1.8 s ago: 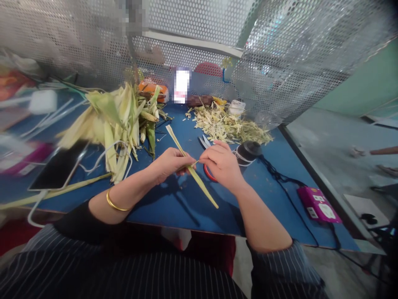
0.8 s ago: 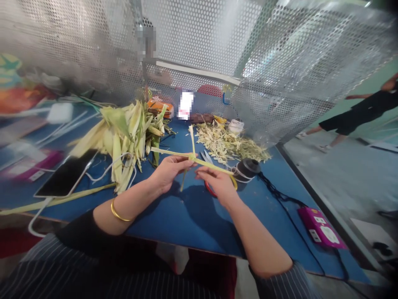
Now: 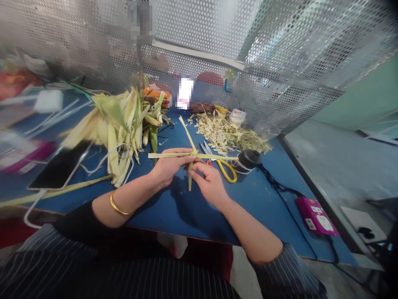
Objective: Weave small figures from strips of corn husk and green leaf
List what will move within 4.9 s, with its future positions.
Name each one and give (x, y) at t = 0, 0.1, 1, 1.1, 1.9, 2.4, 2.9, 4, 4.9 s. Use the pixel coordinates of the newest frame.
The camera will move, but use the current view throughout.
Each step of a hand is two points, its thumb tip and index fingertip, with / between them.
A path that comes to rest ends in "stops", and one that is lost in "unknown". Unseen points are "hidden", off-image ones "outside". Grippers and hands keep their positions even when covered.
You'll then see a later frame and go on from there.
woven corn husk strips: (194, 155) (193, 154) (193, 162) (193, 162) (195, 169) (196, 173) (199, 181) (196, 167) (195, 160)
left hand: (198, 157)/(198, 153) (197, 155)/(197, 152) (196, 162)/(193, 161) (196, 162)/(193, 162) (200, 171)/(197, 173) (203, 175)/(200, 181) (204, 182)/(198, 190) (203, 165)/(200, 171) (197, 156)/(199, 161)
right hand: (191, 171)/(189, 176) (195, 171)/(191, 173) (198, 174)/(203, 181) (198, 172)/(203, 179) (206, 157)/(206, 164) (201, 161)/(201, 165) (200, 160)/(204, 168) (202, 159)/(201, 160) (198, 163)/(196, 167)

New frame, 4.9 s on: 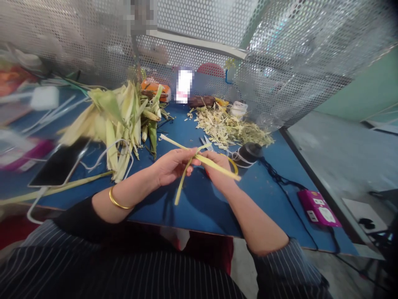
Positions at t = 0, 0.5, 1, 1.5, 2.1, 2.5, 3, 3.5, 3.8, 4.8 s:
woven corn husk strips: (195, 154) (196, 156) (191, 151) (190, 154) (191, 151) (198, 162) (197, 159) (192, 151) (201, 146) (192, 160)
left hand: (197, 150)/(199, 156) (199, 156)/(200, 155) (191, 147)/(195, 150) (192, 149)/(194, 151) (195, 152)/(195, 150) (202, 162)/(200, 164) (199, 158)/(200, 159) (195, 154)/(195, 148) (191, 148)/(198, 145) (198, 158)/(197, 163)
right hand: (198, 158)/(196, 161) (200, 158)/(200, 164) (199, 158)/(201, 146) (195, 166)/(190, 166) (218, 145)/(210, 149) (206, 152)/(208, 156) (209, 148)/(204, 150) (201, 158)/(198, 155) (211, 150)/(207, 148) (203, 158)/(203, 161)

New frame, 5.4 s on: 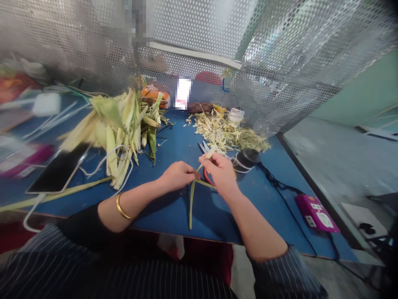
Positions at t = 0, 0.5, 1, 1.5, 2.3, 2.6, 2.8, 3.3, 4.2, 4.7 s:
woven corn husk strips: (196, 175) (190, 161) (191, 160) (191, 161) (186, 152) (195, 162) (199, 164) (198, 162) (190, 158) (191, 162)
left hand: (200, 175)/(193, 184) (192, 158)/(194, 162) (195, 157)/(196, 160) (197, 162)/(198, 162) (190, 153)/(190, 154) (197, 165)/(199, 166) (200, 169)/(197, 174) (199, 166)/(198, 162) (191, 160)/(186, 155) (194, 164)/(190, 158)
right hand: (200, 159)/(201, 162) (198, 169)/(196, 170) (195, 171)/(190, 170) (187, 175)/(182, 176) (198, 166)/(193, 163) (202, 162)/(200, 164) (202, 161)/(204, 167) (201, 162)/(204, 169) (202, 163)/(200, 160) (206, 160)/(200, 158)

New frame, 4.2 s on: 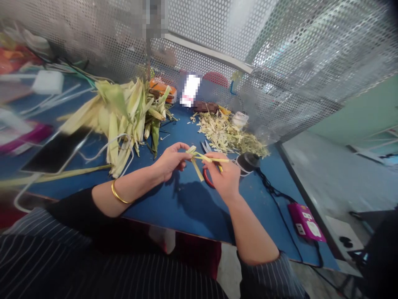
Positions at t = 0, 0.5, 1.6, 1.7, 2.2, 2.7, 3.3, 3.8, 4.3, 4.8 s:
woven corn husk strips: (193, 154) (194, 158) (197, 163) (197, 163) (202, 179) (203, 173) (197, 161) (199, 162) (194, 155) (192, 153)
left hand: (194, 157)/(189, 151) (196, 161)/(193, 154) (200, 167)/(195, 163) (200, 168)/(196, 164) (202, 181)/(202, 178) (208, 179)/(202, 183) (203, 163)/(199, 168) (203, 165)/(199, 170) (199, 158)/(197, 161) (195, 155)/(196, 157)
right hand: (205, 161)/(204, 157) (210, 158)/(204, 155) (203, 162)/(202, 164) (203, 160)/(201, 158) (212, 154)/(209, 160) (214, 151)/(212, 157) (219, 149)/(218, 150) (209, 154)/(206, 157) (185, 172)/(183, 170) (189, 174)/(186, 173)

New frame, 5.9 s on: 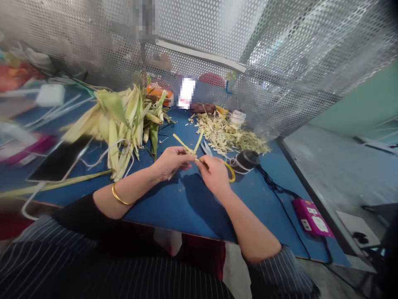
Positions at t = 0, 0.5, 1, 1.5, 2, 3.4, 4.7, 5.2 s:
woven corn husk strips: (194, 155) (192, 154) (195, 168) (195, 171) (198, 178) (192, 159) (194, 153) (192, 156)
left hand: (196, 157)/(193, 158) (196, 158)/(190, 159) (202, 168)/(200, 172) (203, 171)/(201, 176) (203, 177)/(201, 186) (197, 154)/(198, 160) (195, 151)/(196, 153) (197, 156)/(193, 160)
right hand: (198, 161)/(199, 167) (203, 163)/(202, 170) (202, 157)/(202, 164) (209, 154)/(209, 156) (198, 161)/(201, 168) (215, 153)/(213, 153) (201, 161)/(202, 162) (193, 167)/(198, 178)

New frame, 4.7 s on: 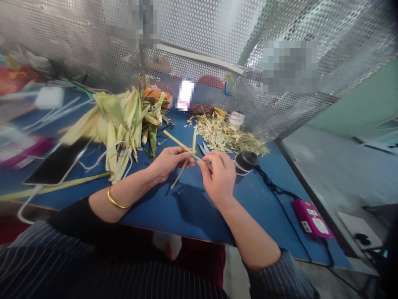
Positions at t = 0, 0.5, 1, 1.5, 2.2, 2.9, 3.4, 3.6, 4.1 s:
woven corn husk strips: (192, 154) (190, 158) (193, 165) (193, 170) (191, 172) (194, 170) (189, 161) (193, 162) (194, 159)
left hand: (193, 153)/(194, 155) (195, 158)/(191, 162) (199, 168)/(195, 172) (198, 171)/(196, 174) (195, 180)/(193, 189) (200, 171)/(200, 175) (195, 159)/(195, 161) (195, 160)/(196, 161) (196, 158)/(200, 158)
right hand: (199, 163)/(200, 164) (191, 169)/(196, 180) (200, 158)/(199, 161) (207, 156)/(211, 147) (192, 168)/(190, 172) (201, 158)/(201, 162) (194, 168)/(199, 177) (190, 171)/(194, 182) (196, 162)/(193, 162)

